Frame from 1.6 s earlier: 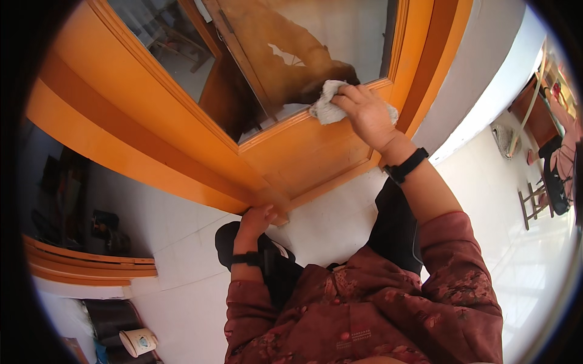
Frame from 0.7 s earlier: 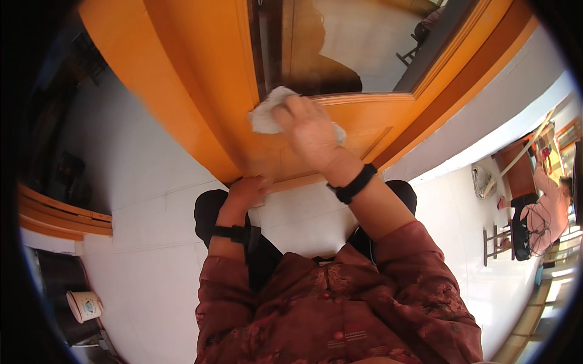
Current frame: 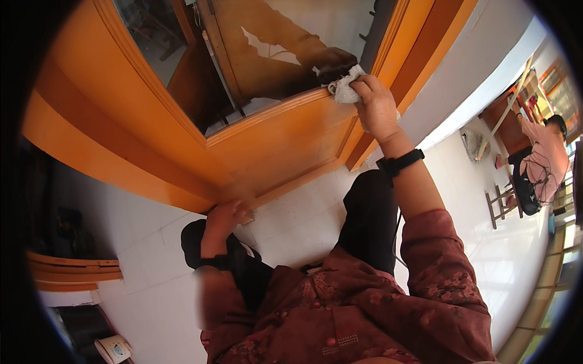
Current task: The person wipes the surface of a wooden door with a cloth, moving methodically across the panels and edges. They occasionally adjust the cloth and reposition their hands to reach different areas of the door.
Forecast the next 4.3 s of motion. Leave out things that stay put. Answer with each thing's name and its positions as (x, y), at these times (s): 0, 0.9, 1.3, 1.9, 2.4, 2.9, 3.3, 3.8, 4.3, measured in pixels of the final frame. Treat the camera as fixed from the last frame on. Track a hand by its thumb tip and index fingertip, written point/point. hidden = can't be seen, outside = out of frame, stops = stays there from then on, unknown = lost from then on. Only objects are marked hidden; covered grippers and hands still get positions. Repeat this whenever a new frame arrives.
off-white cleaning cloth: (349, 87) (228, 135) (260, 121) (371, 87) (417, 36) (392, 27) (372, 79) (376, 109) (371, 83)
right hand: (362, 98)/(353, 88) (246, 142)/(233, 134) (281, 128)/(265, 120) (374, 98)/(376, 86) (414, 22)/(424, 10) (394, 38)/(396, 25) (378, 89)/(375, 78) (377, 107)/(372, 93) (377, 92)/(374, 78)

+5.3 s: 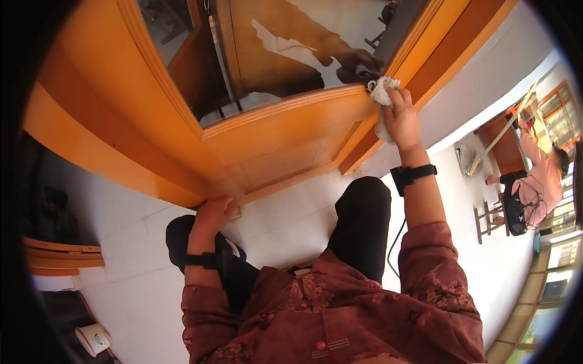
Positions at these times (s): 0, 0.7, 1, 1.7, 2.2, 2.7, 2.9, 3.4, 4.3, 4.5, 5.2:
off-white cleaning cloth: (383, 96) (388, 93) (363, 100) (214, 139) (341, 100) (351, 100) (302, 109) (214, 137) (377, 96) (358, 102) (274, 206)
left hand: (234, 211)/(230, 200) (232, 211)/(227, 200) (231, 211)/(227, 203) (232, 213)/(228, 206) (234, 212)/(230, 200) (237, 208)/(234, 202) (236, 209)/(233, 203) (234, 211)/(232, 201) (236, 210)/(231, 200) (236, 210)/(231, 203) (250, 208)/(236, 188)
right hand: (386, 105)/(383, 86) (391, 107)/(389, 88) (366, 110)/(365, 90) (227, 155)/(211, 137) (353, 114)/(343, 98) (355, 111)/(354, 93) (317, 121)/(305, 105) (231, 148)/(216, 134) (381, 104)/(381, 88) (359, 111)/(358, 92) (273, 198)/(269, 182)

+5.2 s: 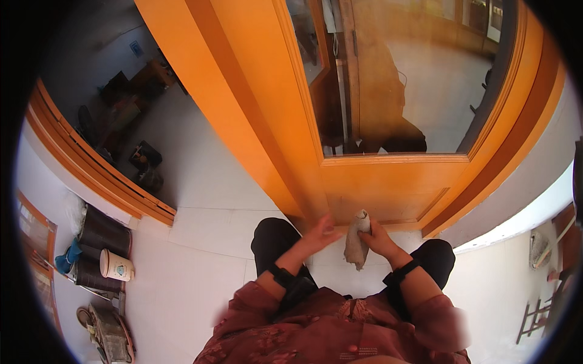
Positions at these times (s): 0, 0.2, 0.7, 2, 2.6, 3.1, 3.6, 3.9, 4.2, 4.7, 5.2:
off-white cleaning cloth: (357, 240) (354, 239) (297, 73) (297, 200) (323, 207) outside (235, 112) (303, 206) (299, 195) (134, 2) (199, 129)
left hand: (338, 234)/(332, 214) (357, 243)/(352, 228) (256, 130)/(265, 70) (304, 211)/(304, 206) (314, 214)/(328, 200) unknown
right hand: (360, 233)/(360, 219) (355, 234)/(356, 221) (366, 229)/(366, 219) (371, 233)/(372, 227) (365, 235)/(366, 227) (369, 233)/(373, 226) (367, 240)/(369, 232) (364, 246)/(365, 236) (363, 245)/(365, 236) (366, 242)/(368, 233) (368, 247)/(368, 238)

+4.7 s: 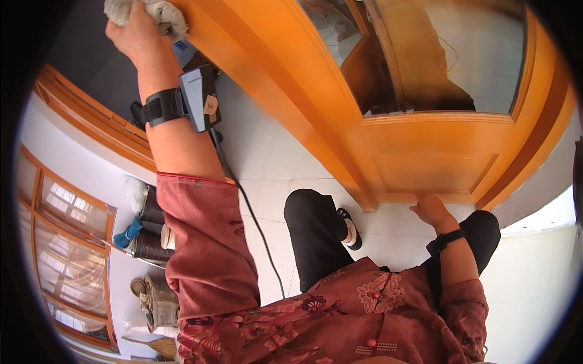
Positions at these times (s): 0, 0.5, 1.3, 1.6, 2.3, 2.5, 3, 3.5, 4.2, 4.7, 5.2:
off-white cleaning cloth: (153, 15) (238, 98) (326, 188) (274, 127) (252, 111) (299, 160) (339, 202) (348, 209) (234, 101) (323, 188) (341, 206)
left hand: (140, 3)/(130, 4) (220, 86)/(231, 77) (326, 175)/(321, 167) (274, 111)/(272, 106) (232, 81)/(238, 70) (287, 130)/(292, 125) (339, 186)/(339, 180) (346, 191)/(346, 191) (218, 71)/(222, 66) (317, 159)/(320, 160) (340, 191)/(343, 190)
right hand: (413, 209)/(415, 199) (414, 215)/(415, 204) (413, 215)/(414, 205) (417, 218)/(418, 207) (415, 220)/(417, 209) stops

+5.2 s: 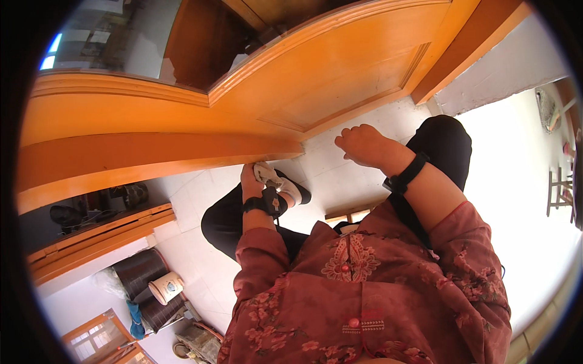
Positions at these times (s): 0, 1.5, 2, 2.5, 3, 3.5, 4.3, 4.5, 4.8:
off-white cleaning cloth: (264, 174) (247, 177) (258, 176) (97, 206) (225, 181) (264, 178) (129, 149) (195, 157) (244, 156)
left hand: (253, 160)/(256, 156) (229, 156)/(235, 152) (243, 162)/(244, 158) (66, 212)/(64, 195) (201, 164)/(206, 157) (245, 163)/(250, 159) (137, 165)/(139, 138) (217, 155)/(214, 145) (267, 150)/(263, 147)

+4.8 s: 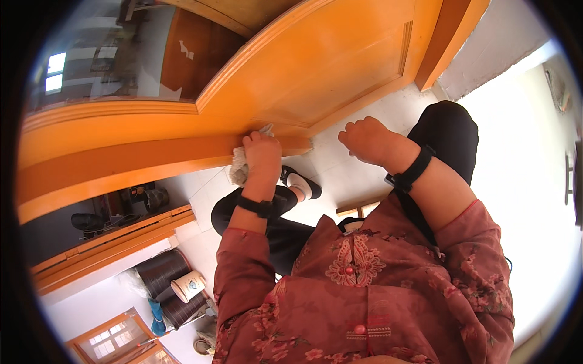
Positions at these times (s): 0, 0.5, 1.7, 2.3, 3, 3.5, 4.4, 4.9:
off-white cleaning cloth: (248, 155) (281, 154) (261, 155) (312, 162) (222, 181) (195, 178) (298, 171) (284, 173)
left hand: (269, 148)/(266, 145) (302, 148)/(301, 147) (282, 147)/(281, 146) (316, 162)/(314, 160) (202, 166)/(196, 161) (184, 180)/(169, 179) (290, 163)/(287, 153) (273, 164)/(270, 155)

